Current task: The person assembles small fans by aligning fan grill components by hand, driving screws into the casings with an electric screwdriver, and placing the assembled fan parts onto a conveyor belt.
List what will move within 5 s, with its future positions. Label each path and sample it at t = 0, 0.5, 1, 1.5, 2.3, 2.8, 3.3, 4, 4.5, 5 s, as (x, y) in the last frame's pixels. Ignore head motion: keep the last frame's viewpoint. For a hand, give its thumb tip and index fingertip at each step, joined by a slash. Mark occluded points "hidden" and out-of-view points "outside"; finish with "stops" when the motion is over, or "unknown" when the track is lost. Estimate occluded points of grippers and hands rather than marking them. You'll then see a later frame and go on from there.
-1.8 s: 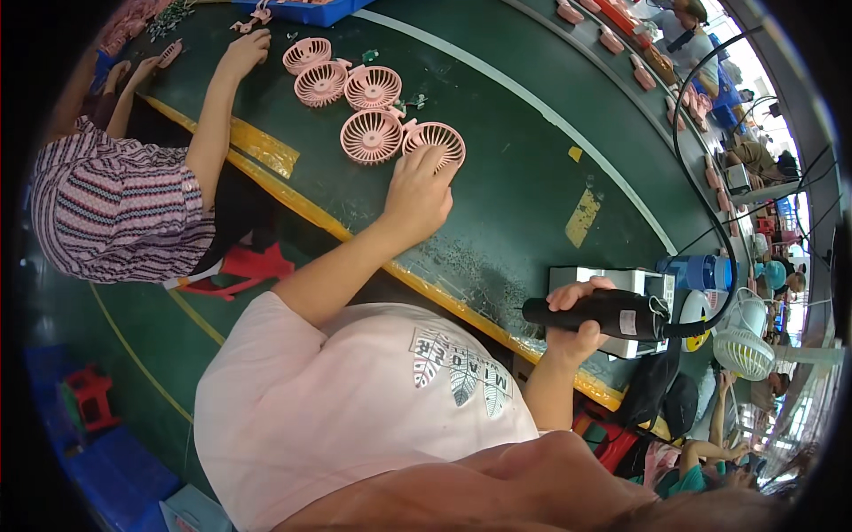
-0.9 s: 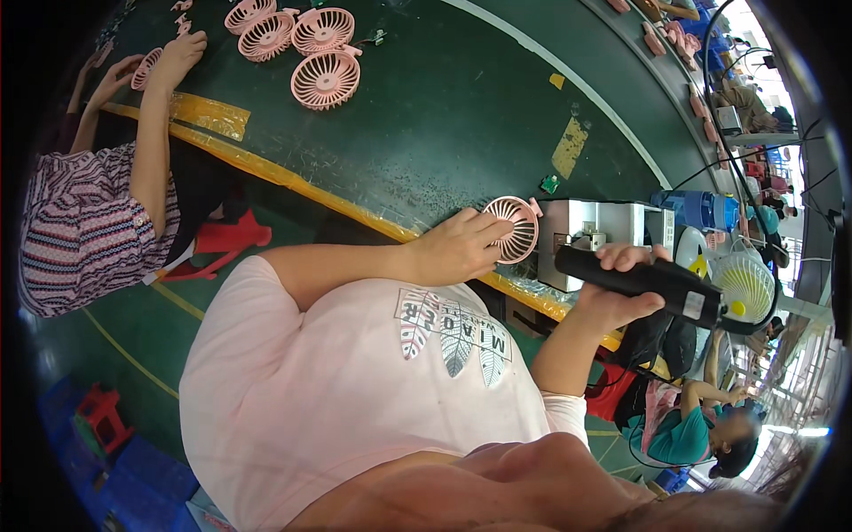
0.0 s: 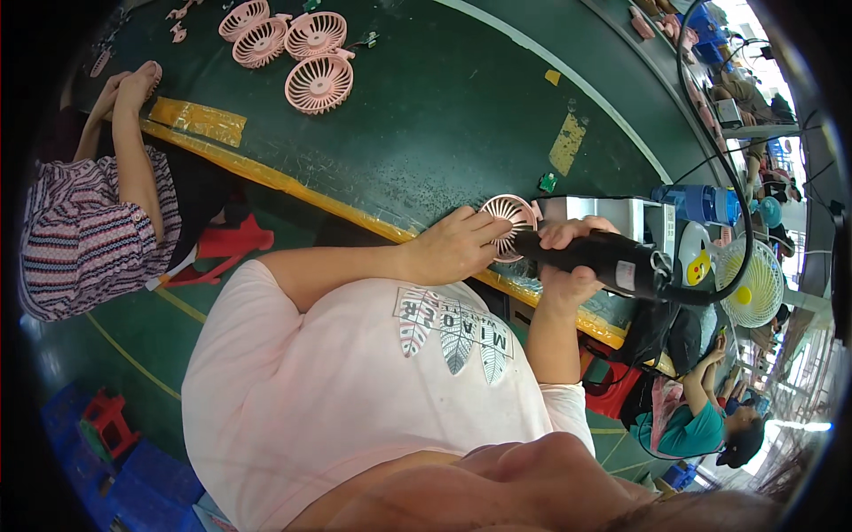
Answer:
black electric screwdriver: (596, 259) (658, 288) (670, 271) (595, 254) (606, 259) (679, 301) (641, 272) (627, 266) (662, 276) (601, 227)
pink fan grill casing: (507, 227) (506, 238) (504, 228) (507, 239) (528, 97) (675, 161) stops
pink fan grill casing: (315, 36) (315, 36) (315, 36) (315, 36) (315, 36) (507, 168) (530, 216) (527, 224) (520, 233) (512, 231)
left hand: (487, 260)/(489, 251) (479, 265)/(489, 259) (480, 263)/(493, 253) (482, 263)/(493, 253) (485, 109)/(506, 85) (488, 210)/(498, 202) (507, 251)/(512, 239) (501, 256)/(510, 244) stops
right hand: (584, 281)/(593, 218) (669, 311)/(673, 251) (679, 284)/(676, 238) (580, 280)/(593, 208) (586, 273)/(599, 214) (681, 343)/(694, 267) (650, 308)/(648, 236) (625, 291)/(624, 220) (674, 311)/(674, 243) (585, 248)/(594, 190)

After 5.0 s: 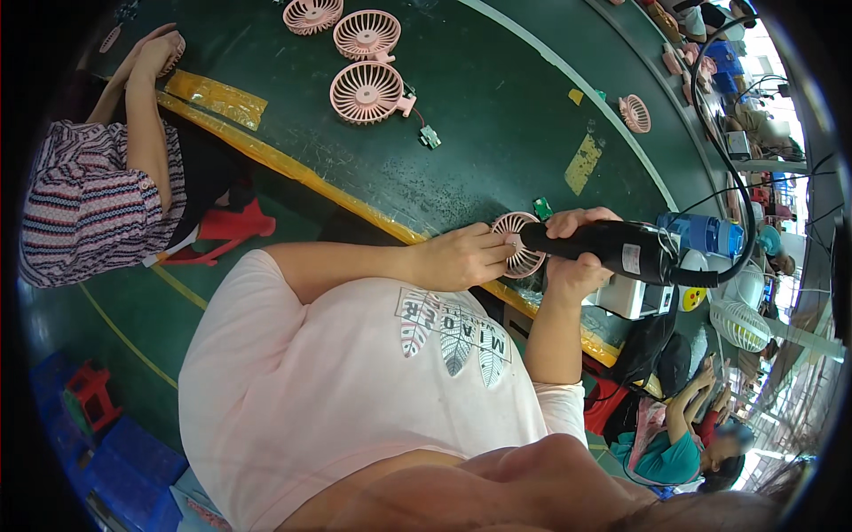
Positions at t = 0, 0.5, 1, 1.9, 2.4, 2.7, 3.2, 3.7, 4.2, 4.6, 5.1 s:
black electric screwdriver: (602, 247) (633, 266) (663, 329) (608, 297) (619, 288) (663, 311) (606, 270) (617, 269) (664, 332) (646, 329) (594, 315)
pink fan grill casing: (518, 245) (519, 156) (657, 156) stops
pink fan grill casing: (366, 92) (366, 92) (402, 103) (522, 240) (523, 237) (522, 243) (520, 252) (517, 250) (559, 33) stops
pink fan grill casing: (366, 35) (366, 35) (366, 35) (366, 35) (366, 35) (366, 35) (366, 35) (366, 35) (431, 73) (521, 252) (516, 248)
left hand: (488, 270)/(502, 260) (508, 198)/(513, 184) (428, 141)/(424, 126) (499, 263)/(505, 251) (495, 265)/(494, 255) (487, 266)/(493, 258) (489, 273)/(490, 268) (485, 273)/(492, 266) (445, 117)/(439, 99) (487, 264)/(499, 262) (493, 274)/(497, 262)
right hand: (586, 267)/(596, 210) (643, 295)/(638, 226) (668, 370)/(682, 296) (596, 325)/(610, 259) (615, 309)/(616, 247) (668, 329)/(673, 279) (591, 291)/(602, 229) (623, 289)/(620, 220) (662, 373)/(680, 299) (653, 356)/(659, 296) (581, 338)/(594, 276)

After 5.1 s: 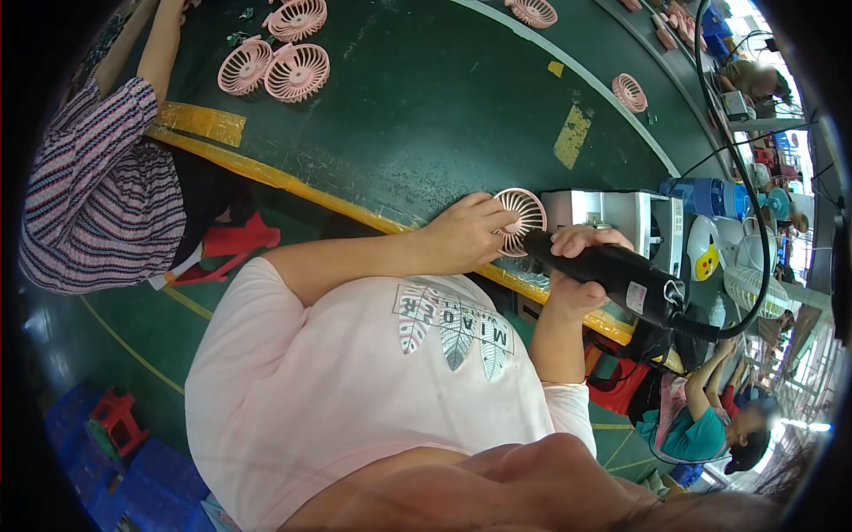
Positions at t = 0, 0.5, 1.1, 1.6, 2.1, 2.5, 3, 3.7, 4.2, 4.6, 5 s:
black electric screwdriver: (607, 275) (634, 270) (630, 234) (583, 193) (628, 236) (686, 284) (661, 235) (606, 241) (684, 243) (620, 211) (604, 201)
pink fan grill casing: (516, 221) (516, 214) (511, 207) (506, 202) (517, 53) (652, 51) stops
pink fan grill casing: outside outside outside outside outside (469, 64) (516, 180) (520, 194) (520, 194) (521, 195) (522, 202)
left hand: (498, 256)/(501, 243) (494, 255)/(497, 243) (486, 253)/(498, 243) (485, 252)/(495, 243) (493, 76)/(501, 56) (467, 112)/(467, 113) (492, 251)/(500, 235) (499, 251)/(504, 235) (489, 254)/(504, 243) (495, 253)/(502, 243) (495, 251)/(500, 243)
right hand: (596, 300)/(601, 235) (630, 298)/(630, 225) (629, 261)/(628, 192) (556, 210)/(562, 164) (629, 256)/(620, 189) (695, 331)/(700, 250) (684, 259)/(664, 202) (592, 262)/(591, 206) (703, 266)/(688, 210) (608, 227)/(611, 174) (582, 218)/(585, 171)

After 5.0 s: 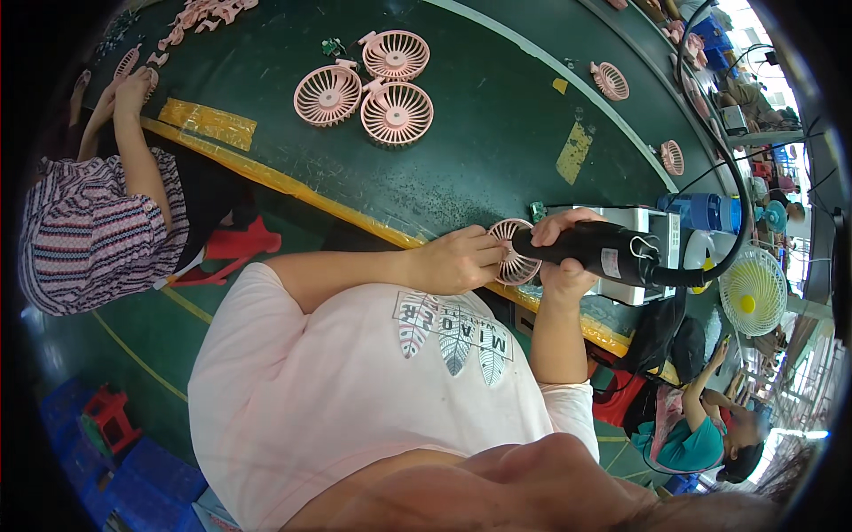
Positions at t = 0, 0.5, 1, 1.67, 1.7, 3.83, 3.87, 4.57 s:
black electric screwdriver: (591, 250) (661, 319) (642, 295) (606, 256) (606, 258) (551, 274) (548, 274) (541, 279)
pink fan grill casing: (513, 251) (644, 155) stops
pink fan grill casing: (397, 113) (403, 115) (519, 237) (524, 226) (524, 227) (576, 61) stops
pink fan grill casing: (395, 56) (395, 56) (395, 56) (395, 56) (395, 56) (449, 129) (459, 145) (475, 213)
left hand: (484, 276)/(488, 268) (431, 139)/(425, 114) (497, 271)/(501, 255) (501, 265)/(502, 251) (499, 265)/(500, 251) (439, 163)/(447, 143) (443, 182)/(454, 165) (457, 250)/(464, 241)
right hand: (569, 271)/(574, 214) (665, 352)/(681, 276) (649, 319)/(651, 256) (584, 269)/(593, 217) (592, 272)/(598, 218) (497, 285)/(527, 236) (493, 285)/(521, 233) (486, 284)/(518, 237)

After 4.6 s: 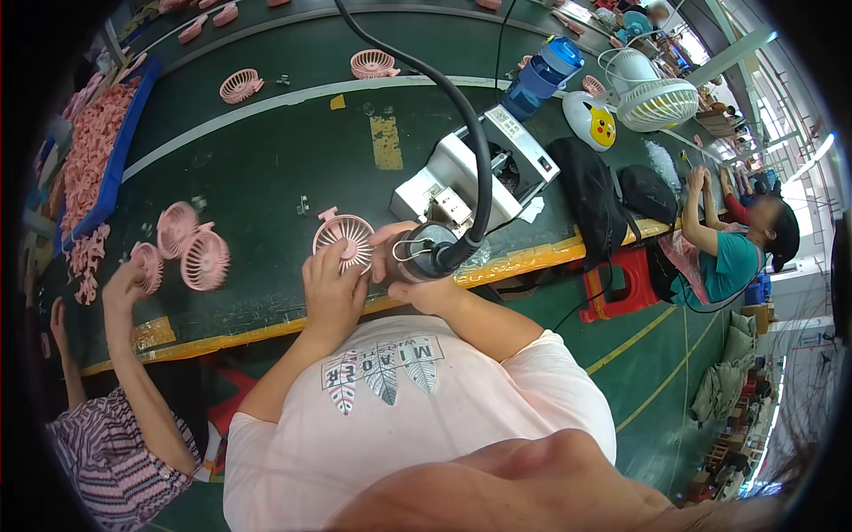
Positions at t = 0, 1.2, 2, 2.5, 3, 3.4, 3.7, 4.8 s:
black electric screwdriver: (423, 253) (400, 270) (488, 228) (480, 189) (412, 228) (428, 221) (495, 211) (394, 220)
pink fan grill casing: (345, 245) (346, 251) (346, 258) (352, 266) (350, 266) (354, 267) (356, 271) (356, 275)
left hand: (363, 279)/(360, 269) (360, 287)/(358, 271) (368, 293)/(360, 284) (372, 302)/(364, 289) (374, 302)/(366, 285) (371, 300)/(367, 284) (365, 305)/(365, 296) (365, 309)/(364, 303)
right hand: (386, 292)/(372, 240) (366, 305)/(363, 259) (498, 255)/(463, 197) (500, 204)/(466, 159) (405, 254)/(391, 204) (426, 241)/(404, 195) (509, 226)/(485, 166) (390, 242)/(371, 192)

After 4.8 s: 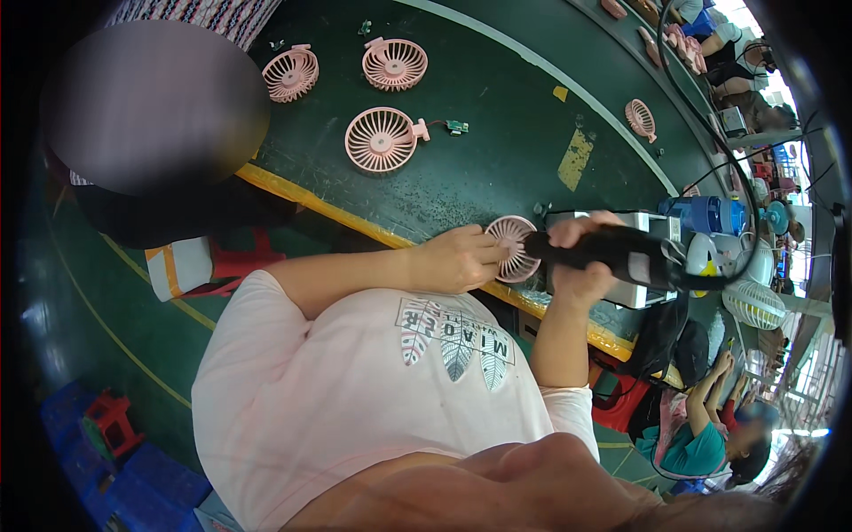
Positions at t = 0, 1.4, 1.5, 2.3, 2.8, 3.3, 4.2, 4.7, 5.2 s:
black electric screwdriver: (606, 255) (600, 287) (598, 283) (668, 299) (594, 244) (608, 247) (552, 283) (550, 291) (554, 258)
pink fan grill casing: (513, 249) (538, 44) stops
pink fan grill casing: (381, 140) (508, 237) (508, 237) (512, 241) (504, 240) (503, 233) (542, 16) stops
left hand: (485, 275)/(488, 269) (493, 273)/(493, 260) (496, 272)/(493, 261) (490, 273)/(489, 265) (487, 271)/(492, 264) (485, 265)/(488, 259) (507, 86)/(499, 73) stops
right hand: (601, 275)/(595, 212) (592, 318)/(596, 245) (587, 312)/(591, 243) (683, 323)/(675, 264) (581, 267)/(580, 200) (612, 269)/(603, 204) (491, 290)/(533, 235) (510, 303)/(542, 239) (511, 265)/(542, 213)

